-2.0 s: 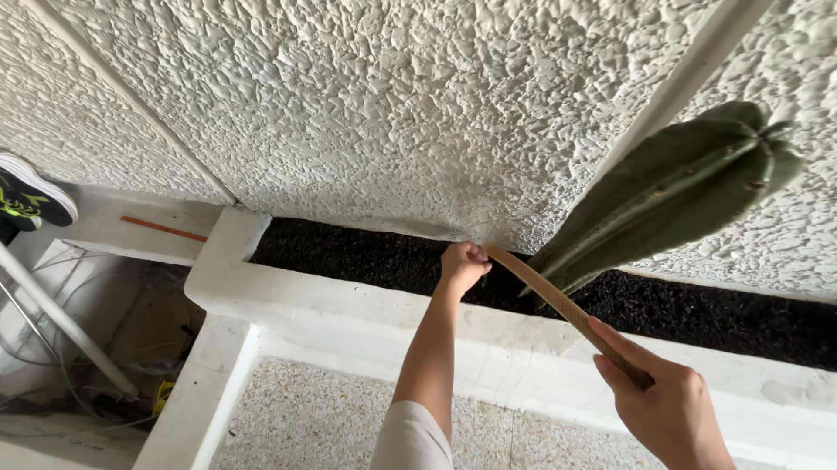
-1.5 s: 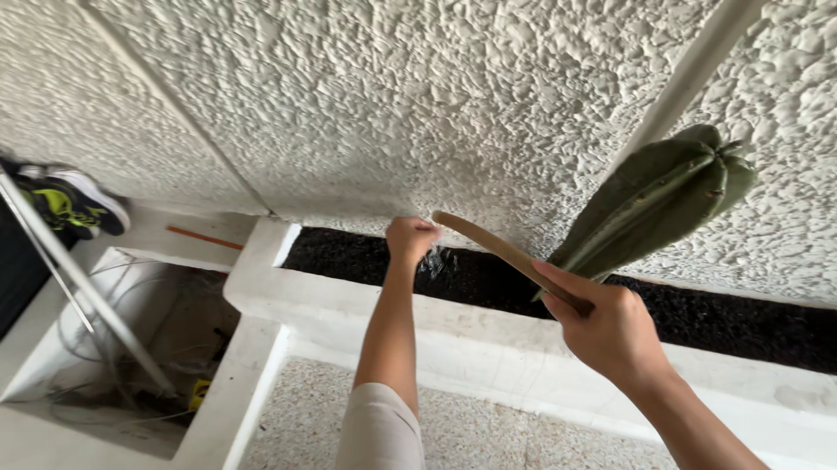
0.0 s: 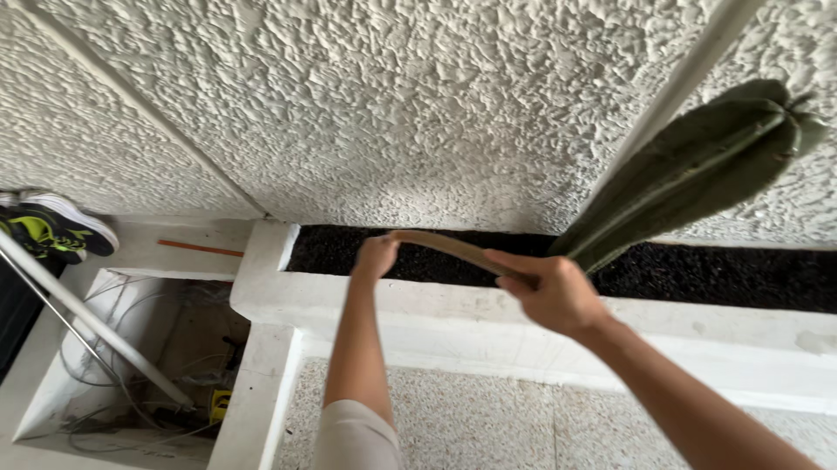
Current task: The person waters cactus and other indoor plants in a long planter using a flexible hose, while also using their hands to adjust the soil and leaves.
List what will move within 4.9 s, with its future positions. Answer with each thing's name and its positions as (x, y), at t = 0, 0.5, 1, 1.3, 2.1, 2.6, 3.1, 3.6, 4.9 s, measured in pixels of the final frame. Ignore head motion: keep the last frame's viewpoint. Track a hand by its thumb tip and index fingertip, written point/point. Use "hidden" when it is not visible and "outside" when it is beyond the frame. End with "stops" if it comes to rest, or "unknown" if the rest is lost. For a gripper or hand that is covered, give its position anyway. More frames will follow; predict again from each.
tan braided garden hose: (464, 251) (551, 279) (546, 261) (553, 251) outside outside outside outside outside
left hand: (397, 237)/(392, 246) (486, 264)/(482, 267) (463, 230)/(461, 246) (456, 196)/(455, 205) (635, 270)/(607, 250) (740, 310)/(686, 282) (745, 385)/(678, 350) outside/(824, 319) outside
right hand: (507, 279)/(488, 249) (591, 308)/(574, 278) (591, 309)/(582, 274) (597, 299)/(590, 266) outside outside outside outside outside

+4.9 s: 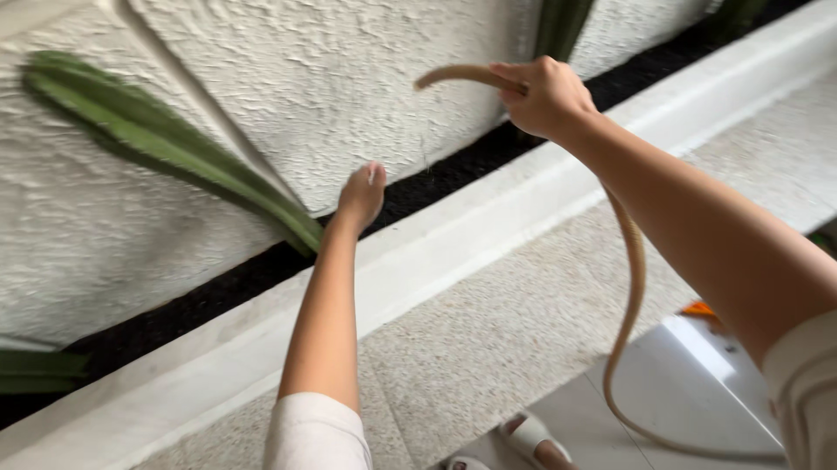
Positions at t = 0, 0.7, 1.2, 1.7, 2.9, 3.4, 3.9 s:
tan braided garden hose: (620, 209) (552, 206) (551, 144) (568, 125) (581, 83) outside outside
left hand: (381, 168)/(373, 165) (430, 89)/(446, 97) (438, 104)/(444, 110) (458, 98)/(447, 107) (480, 52)/(451, 77) unknown
right hand: (509, 94)/(496, 67) (494, 150)/(512, 92) (577, 158)/(589, 186) (586, 131)/(617, 162) (616, 91)/(629, 119) outside outside

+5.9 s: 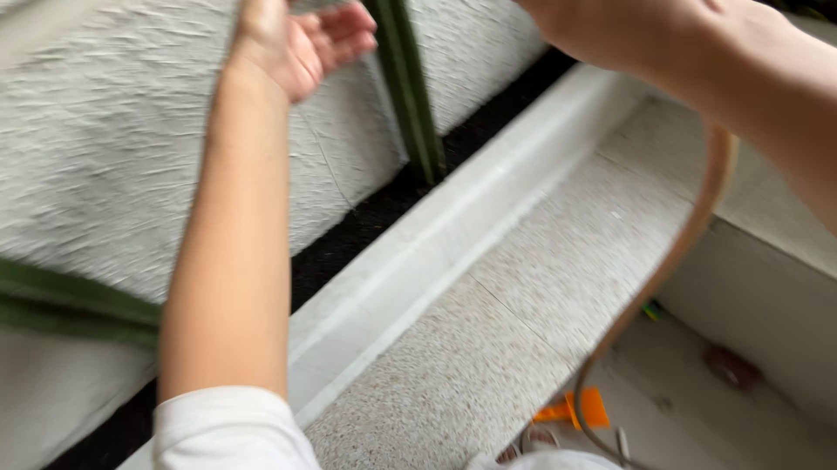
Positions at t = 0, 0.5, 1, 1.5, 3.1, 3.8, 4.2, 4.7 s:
tan braided garden hose: (709, 196) (682, 189) (512, 160) (596, 50) outside outside (836, 24) outside

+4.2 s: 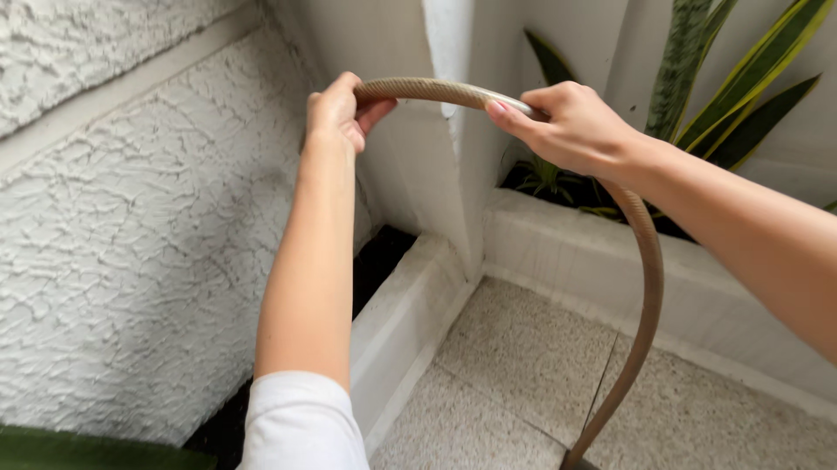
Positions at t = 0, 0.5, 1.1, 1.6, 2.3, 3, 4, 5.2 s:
tan braided garden hose: (630, 206) outside outside outside (771, 221) (806, 192) outside (552, 200)
left hand: (356, 78)/(371, 84) outside outside outside outside (591, 8)/(577, 28) (642, 175)/(606, 152) (618, 131)/(608, 132)
right hand: (490, 110)/(526, 140) outside/(738, 49) outside outside outside/(721, 43) outside/(764, 29) outside (652, 182)/(633, 185)

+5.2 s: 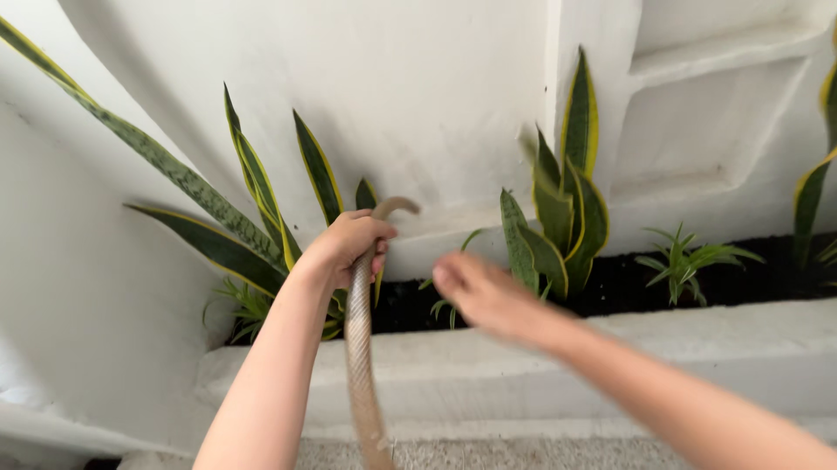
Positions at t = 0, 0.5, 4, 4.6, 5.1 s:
tan braided garden hose: (358, 326) (479, 302) (469, 410) (483, 419) (505, 396)
left hand: (394, 225)/(391, 225) (539, 231)/(540, 216) (511, 116)/(488, 155) (582, 127)/(574, 151) (612, 83)/(564, 133)
right hand: (441, 277)/(437, 274) (555, 231)/(576, 217) (551, 109)/(565, 116) (555, 71)/(563, 56) (619, 35)/(593, 43)

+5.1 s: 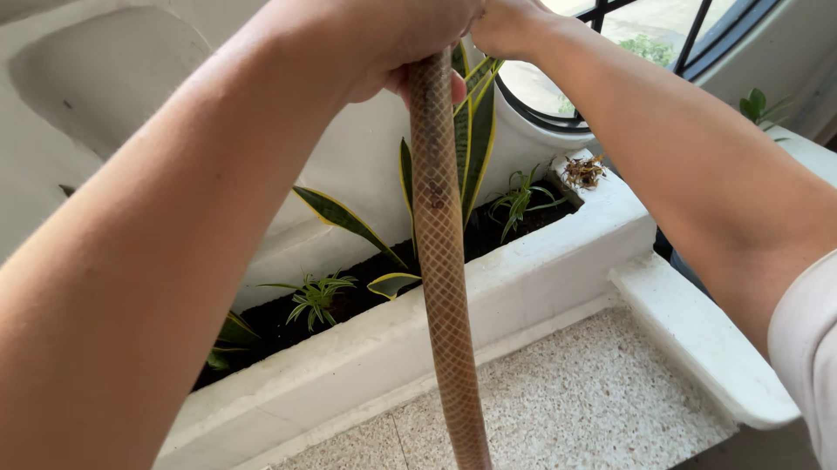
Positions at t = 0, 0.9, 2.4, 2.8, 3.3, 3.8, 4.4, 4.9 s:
tan braided garden hose: (441, 235) (332, 190) (369, 191) (368, 188) (362, 191) (359, 192) (346, 200) (327, 197)
left hand: outside/(455, 31) (404, 42)/(391, 34) (447, 54)/(444, 36) (448, 61)/(456, 39) (450, 66)/(461, 40) (443, 72)/(461, 45) (422, 91)/(431, 32) (399, 82)/(405, 41)
right hand: (477, 22)/(462, 29) (495, 30)/(499, 39) outside (558, 7)/outside outside/(540, 5) (532, 35)/outside (492, 51)/(527, 49) outside/(506, 6)

